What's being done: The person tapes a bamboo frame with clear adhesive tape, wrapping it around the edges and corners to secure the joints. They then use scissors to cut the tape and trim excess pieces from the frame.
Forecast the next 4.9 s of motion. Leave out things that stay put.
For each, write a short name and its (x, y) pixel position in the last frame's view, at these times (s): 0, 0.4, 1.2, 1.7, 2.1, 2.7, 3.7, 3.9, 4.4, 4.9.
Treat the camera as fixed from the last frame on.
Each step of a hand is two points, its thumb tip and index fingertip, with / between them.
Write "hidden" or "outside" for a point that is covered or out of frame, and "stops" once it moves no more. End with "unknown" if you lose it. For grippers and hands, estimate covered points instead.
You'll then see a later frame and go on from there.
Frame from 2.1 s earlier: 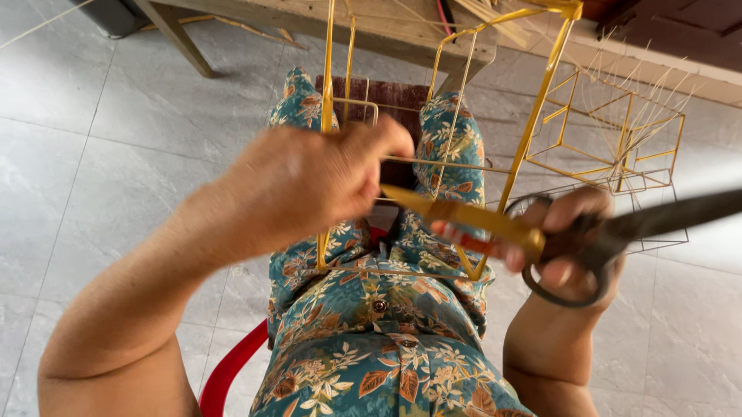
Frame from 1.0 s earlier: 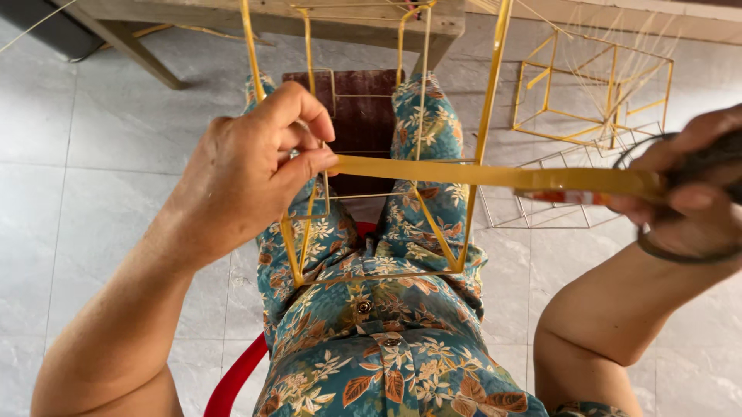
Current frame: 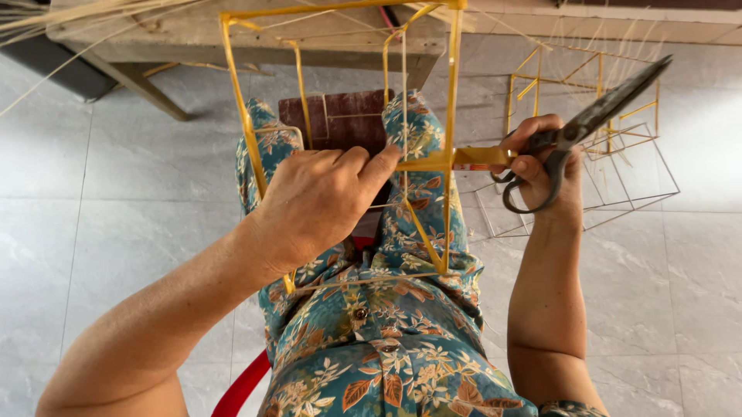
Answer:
roll of yellowish adhesive tape: (481, 159) (490, 167) (520, 176) (528, 169) (525, 165) hidden (182, 146) (174, 150) (203, 220) (329, 260)
large dark metal scissors: (568, 136) (578, 142) (641, 173) (486, 253) (477, 227) (557, 193) (486, 238) (495, 146) (550, 133) (461, 218)
box-shaped frame with yellow tape: (354, 139) (361, 141) (349, 144) (345, 145) (345, 141) (353, 144) (370, 144) (360, 106) (351, 87) (351, 87)
left hand: (371, 177)/(390, 145) (439, 196)/(445, 171) (483, 162)/(486, 151) (471, 167)/(496, 161) (472, 163)/(495, 157) unknown
right hand: (516, 165)/(521, 140) (524, 167)/(533, 141) (558, 189)/(601, 154) (463, 296)/(463, 245) (458, 257)/(452, 224) (482, 178)/(520, 169) (430, 252)/(430, 224) (442, 179)/(434, 154) (513, 124)/(533, 101) (421, 255)/(416, 190)

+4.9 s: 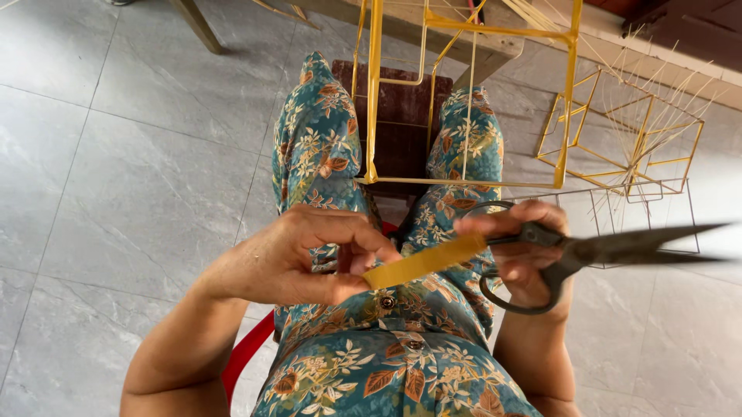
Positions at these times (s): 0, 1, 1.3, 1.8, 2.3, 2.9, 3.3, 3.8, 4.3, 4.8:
roll of yellowish adhesive tape: (427, 261) (447, 205) (450, 190) (586, 214) (627, 167) (568, 146) (571, 147) (558, 151) (562, 156) (583, 162)
large dark metal scissors: (576, 251) (581, 225) (584, 201) (737, 224) outside (681, 156) (678, 154) (665, 154) (644, 159) (673, 169)
box-shaped frame with yellow tape: (458, 75) (464, 69) (465, 59) (458, 69) (468, 70) (476, 60) (472, 61) (486, 61) (502, 60) (559, 71)
left hand: (362, 290)/(390, 262) (363, 166)/(357, 146) (371, 154)/(366, 149) (383, 160)/(388, 142) (398, 156)/(397, 144) (421, 152)/(427, 111) (445, 151)/(450, 130) (532, 176)/(556, 129) (567, 154)/(570, 150) (648, 149)/(641, 129)
right hand: (521, 278)/(524, 207) (491, 228)/(507, 183) (495, 209)/(510, 168) (627, 241)/(647, 177) (645, 196)/(696, 155) (603, 169)/(624, 134) (604, 165)/(618, 133) (598, 163)/(609, 130) (587, 167)/(594, 139) (614, 167)/(642, 134)

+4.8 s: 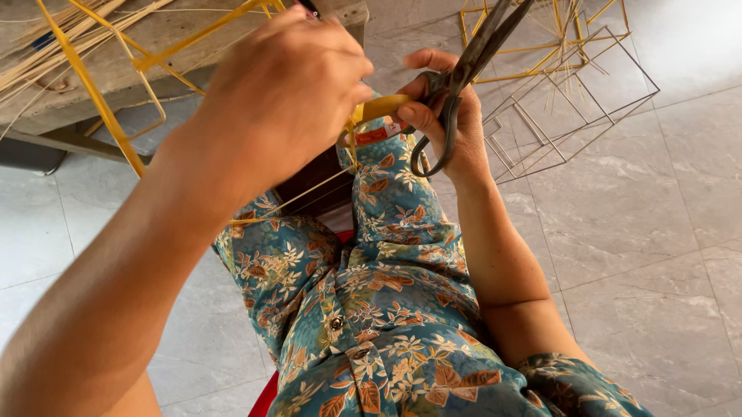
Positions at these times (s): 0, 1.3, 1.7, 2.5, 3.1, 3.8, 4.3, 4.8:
roll of yellowish adhesive tape: (378, 119) (409, 93) (287, 120) (57, 170) (210, 172) (117, 138) (126, 189) (327, 269)
large dark metal scissors: (457, 79) (402, 181) (425, 155) (393, 110) (364, 152) (339, 60) (380, 113) (370, 237)
box-shaped frame with yellow tape: (215, 93) (211, 106) (204, 107) (214, 102) (241, 92) (233, 119) (244, 136) (244, 136)
left hand: (367, 99)/(354, 82) (377, 122)/(390, 83) (368, 4)/outside (124, 214)/(99, 208) (231, 191)/(225, 187) (138, 148)/(144, 145) (154, 240)/(153, 225) (275, 293)/(266, 278)
right hand: (401, 110)/(415, 62) (373, 209)/(381, 179) (390, 170)/(402, 154) (354, 140)/(357, 92) (344, 161)/(353, 142) (310, 79)/(318, 55) (347, 133)/(356, 113) (354, 273)/(336, 237)

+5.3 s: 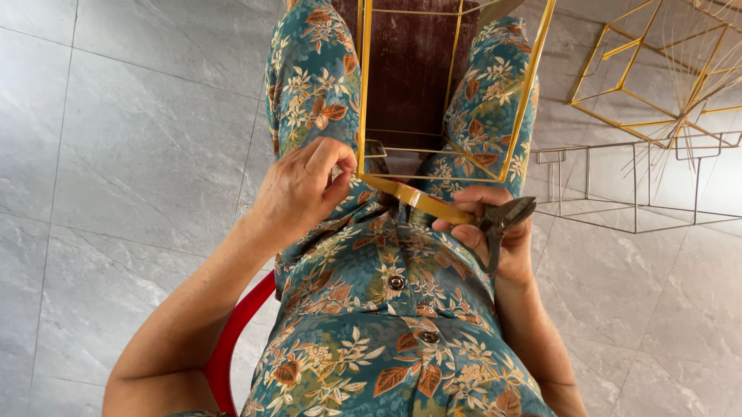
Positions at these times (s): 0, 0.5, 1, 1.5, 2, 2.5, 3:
roll of yellowish adhesive tape: (435, 206) (441, 200) (562, 191) (524, 155) (574, 187) (567, 192) (556, 178)
large dark metal scissors: (501, 222) (511, 207) (607, 219) (550, 173) (588, 174) (582, 181) (575, 167)
box-shaped frame with yellow tape: (441, 75) (451, 87) (452, 85) (461, 61) (484, 49) (477, 39) (513, 61)
left hand: (348, 173)/(344, 164) (371, 183)/(363, 168) (374, 171)/(363, 165) (382, 176)/(383, 161) (436, 167)/(446, 148) (448, 172)/(447, 151) (521, 189)/(522, 177)
right hand: (456, 230)/(464, 195) (471, 223)/(476, 185) (560, 219)/(594, 185) (522, 182)/(551, 151) (569, 200)/(595, 168) (561, 210)/(586, 173) (558, 198)/(587, 168)

